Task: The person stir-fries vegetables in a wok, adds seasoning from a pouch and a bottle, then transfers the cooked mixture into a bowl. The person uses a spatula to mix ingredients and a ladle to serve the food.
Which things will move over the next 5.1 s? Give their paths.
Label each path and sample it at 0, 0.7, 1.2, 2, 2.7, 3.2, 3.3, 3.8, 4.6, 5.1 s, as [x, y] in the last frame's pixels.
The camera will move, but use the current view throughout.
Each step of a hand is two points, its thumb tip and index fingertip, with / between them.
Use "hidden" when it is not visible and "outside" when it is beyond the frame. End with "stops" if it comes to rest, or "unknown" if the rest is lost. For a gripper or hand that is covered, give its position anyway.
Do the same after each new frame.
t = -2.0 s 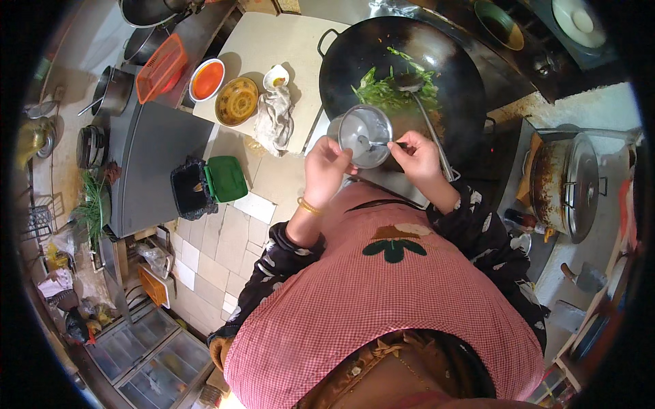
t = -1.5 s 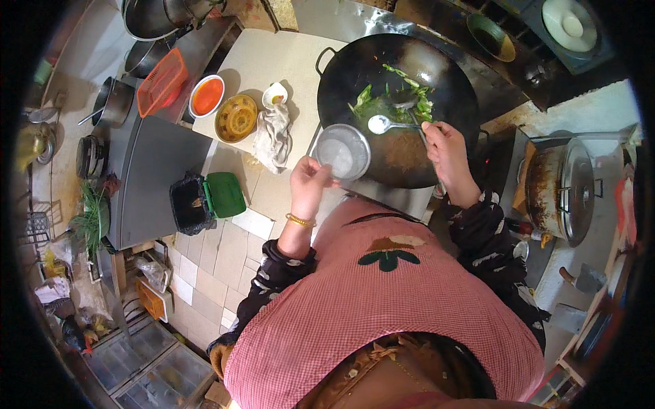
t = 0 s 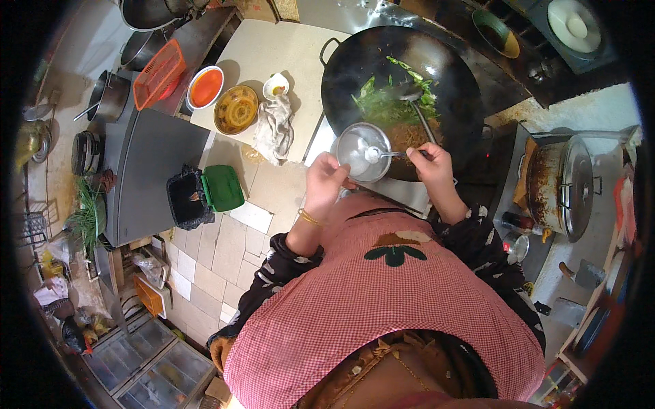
small metal seasoning bowl: [362, 153] [348, 152] [285, 140] [290, 49] stops
small metal spoon: [388, 154] [416, 94] [295, 145] [293, 42] stops
long metal spatula with wooden handle: [428, 131] [428, 131] [420, 127] [426, 141] [427, 112] [465, 147] [460, 138] [466, 155] [448, 136] [490, 122]
left hand: [347, 165]/[336, 166] [332, 166]/[324, 169] [286, 155]/[282, 160] [292, 69]/[294, 77] [276, 137]/[275, 138] [312, 223]/[295, 218] [321, 230]/[308, 228] [323, 227]/[314, 225] [323, 220]/[319, 223] [337, 224]/[331, 221]
right hand: [409, 148]/[415, 155] [444, 96]/[448, 105] [434, 157]/[443, 145] [440, 203]/[442, 198] [441, 167]/[442, 159] [472, 184]/[470, 178] [460, 159]/[455, 157] [476, 192]/[472, 181] [459, 168]/[448, 164] [532, 147]/[529, 132]

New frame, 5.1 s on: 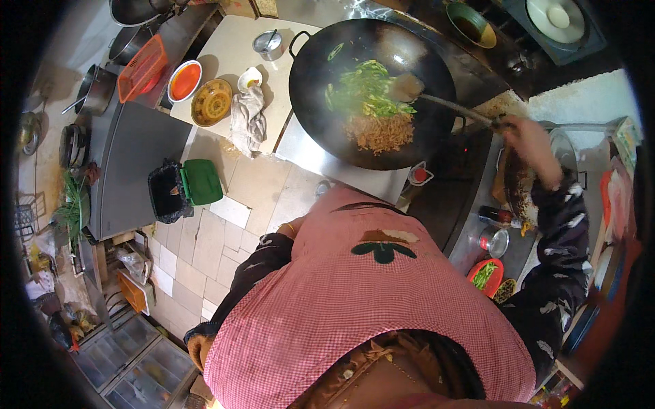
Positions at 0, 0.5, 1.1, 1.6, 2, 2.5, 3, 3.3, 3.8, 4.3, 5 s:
long metal spatula with wooden handle: [458, 108] [437, 97] [438, 112] [413, 82] [444, 109] [435, 79] [431, 111] [415, 103] [419, 117] [419, 90] [411, 96]
left hand: [314, 219]/[309, 217] [308, 222]/[305, 223] [308, 214]/[305, 215] [307, 214]/[303, 214] [301, 209]/[304, 214] [303, 213]/[303, 216] [305, 210]/[306, 211] [305, 214]/[303, 215] [303, 213]/[303, 216] [305, 211]/[304, 212] [304, 217]/[301, 217]
right hand: [509, 137]/[506, 121] [490, 108]/[488, 96] [497, 123]/[491, 112] [469, 88]/[460, 90] [498, 114]/[495, 109] [486, 90]/[480, 91] [482, 121]/[475, 113] [467, 114]/[460, 108] [484, 124]/[477, 116] [470, 101]/[465, 99] [466, 96]/[458, 94]

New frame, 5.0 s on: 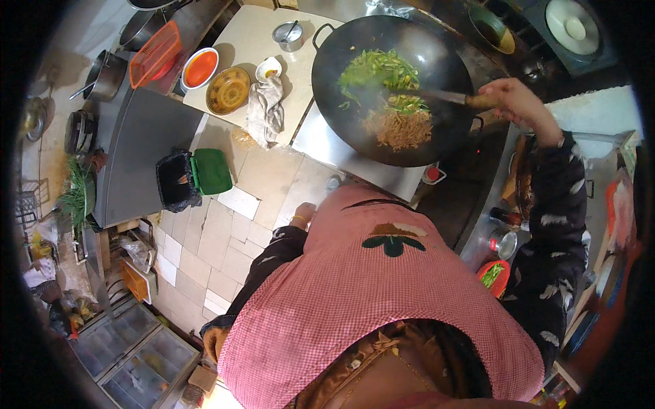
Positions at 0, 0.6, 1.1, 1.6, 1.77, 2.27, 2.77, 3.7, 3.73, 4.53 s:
long metal spatula with wooden handle: [434, 95] [467, 114] [451, 82] [461, 102] [486, 122] [464, 94] [483, 131] [432, 108] [429, 101] [437, 119]
left hand: [315, 211]/[312, 210] [314, 205]/[314, 206] [311, 204]/[312, 207] [313, 206]/[313, 207] [312, 208]/[312, 209] [310, 204]/[312, 207] [325, 218]/[323, 218] [321, 218]/[317, 219] stops
right hand: [488, 99]/[479, 96] [515, 120]/[512, 114] [499, 101]/[496, 97] [517, 107]/[513, 102] [553, 115]/[550, 114] [528, 104]/[520, 106] [540, 140]/[535, 130] [480, 129]/[473, 118] [487, 119]/[480, 111] [471, 161]/[470, 146]

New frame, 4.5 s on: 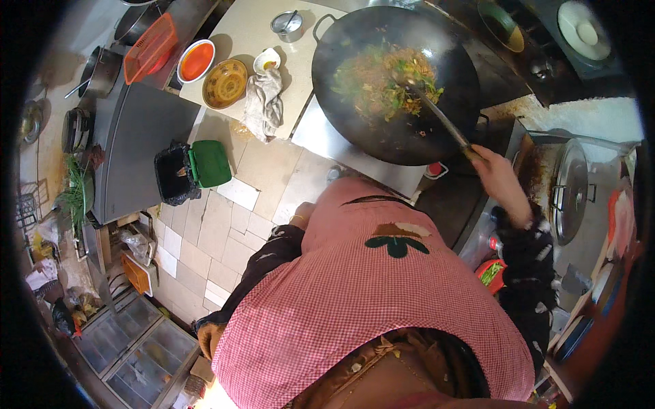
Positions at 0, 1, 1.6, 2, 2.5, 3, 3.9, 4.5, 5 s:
long metal spatula with wooden handle: [441, 118] [455, 143] [498, 146] [478, 107] [427, 86] [433, 121] [446, 160] [439, 111] [417, 135]
right hand: [475, 163]/[474, 147] [480, 190]/[481, 170] [560, 163]/[553, 144] [539, 114]/[533, 108] [479, 111]/[466, 102] [463, 171]/[462, 151] [496, 206]/[491, 187] [464, 158]/[462, 146] [442, 198]/[435, 207]

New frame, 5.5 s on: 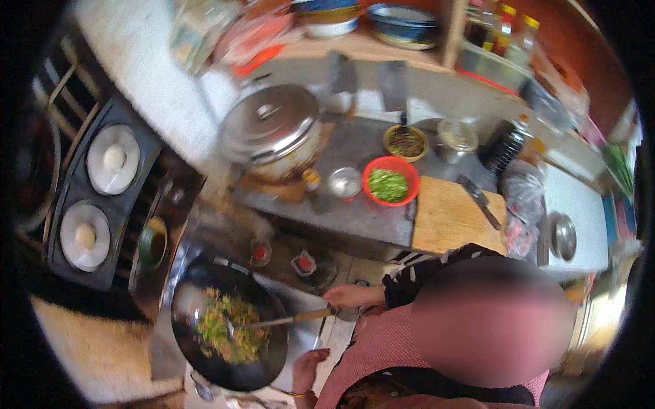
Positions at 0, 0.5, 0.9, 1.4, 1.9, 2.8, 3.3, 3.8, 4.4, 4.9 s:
long metal spatula with wooden handle: [281, 321] hidden hidden hidden [269, 312] stops
yellow and white seasoning pouch: hidden hidden hidden [514, 36] [571, 72] [349, 251] [291, 306] [271, 310] [245, 293] [220, 305]
small white pouch cap: hidden hidden hidden hidden [578, 43] [325, 260] [272, 349] [253, 350] [257, 352] [246, 353]
left hand: [317, 354]/[324, 357] [456, 153]/[465, 146] [515, 59]/[507, 57] [506, 41]/[500, 41] [554, 66]/[548, 69] [368, 322]/[338, 323] [273, 355]/[265, 358] [245, 357]/[240, 351] [248, 359]/[255, 353] [279, 343]/[287, 342]
right hand: [328, 305]/[323, 304] [450, 248]/[443, 249] [491, 239]/[486, 239] [507, 233]/[502, 233] [520, 196]/[507, 184] [376, 254]/[348, 256] [314, 308]/[300, 301] [292, 310]/[281, 298] [266, 288]/[259, 279] [237, 299]/[233, 292]

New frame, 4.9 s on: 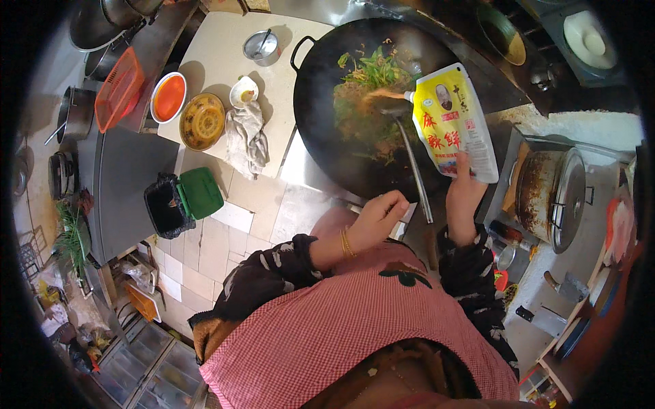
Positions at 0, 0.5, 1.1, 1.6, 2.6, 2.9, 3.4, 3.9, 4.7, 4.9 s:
long metal spatula with wooden handle: [417, 174] [417, 174] [417, 174] [417, 174] [417, 174] [417, 174] [417, 174] [417, 174] [449, 262] [440, 283]
yellow and white seasoning pouch: [453, 123] [427, 141] [503, 222] [500, 319] [505, 389] outside [515, 408] hidden hidden hidden
small white pouch cap: [385, 149] [385, 132] [480, 180] [510, 287] [529, 371] outside outside hidden hidden hidden
left hand: [407, 204]/[401, 209] [386, 136]/[387, 129] [494, 172]/[474, 188] [521, 291]/[505, 291] [502, 383]/[504, 378] outside [493, 402]/[511, 398] [370, 283]/[370, 272] [303, 227]/[301, 227] [309, 223]/[310, 221]
right hand: [463, 152]/[465, 142] [446, 160]/[430, 149] [490, 251]/[499, 237] [482, 330]/[490, 324] [467, 372]/[479, 359] [435, 386]/[442, 379] [432, 388]/[436, 381] [457, 315]/[453, 307] [519, 246]/[519, 226] [535, 238]/[529, 217]

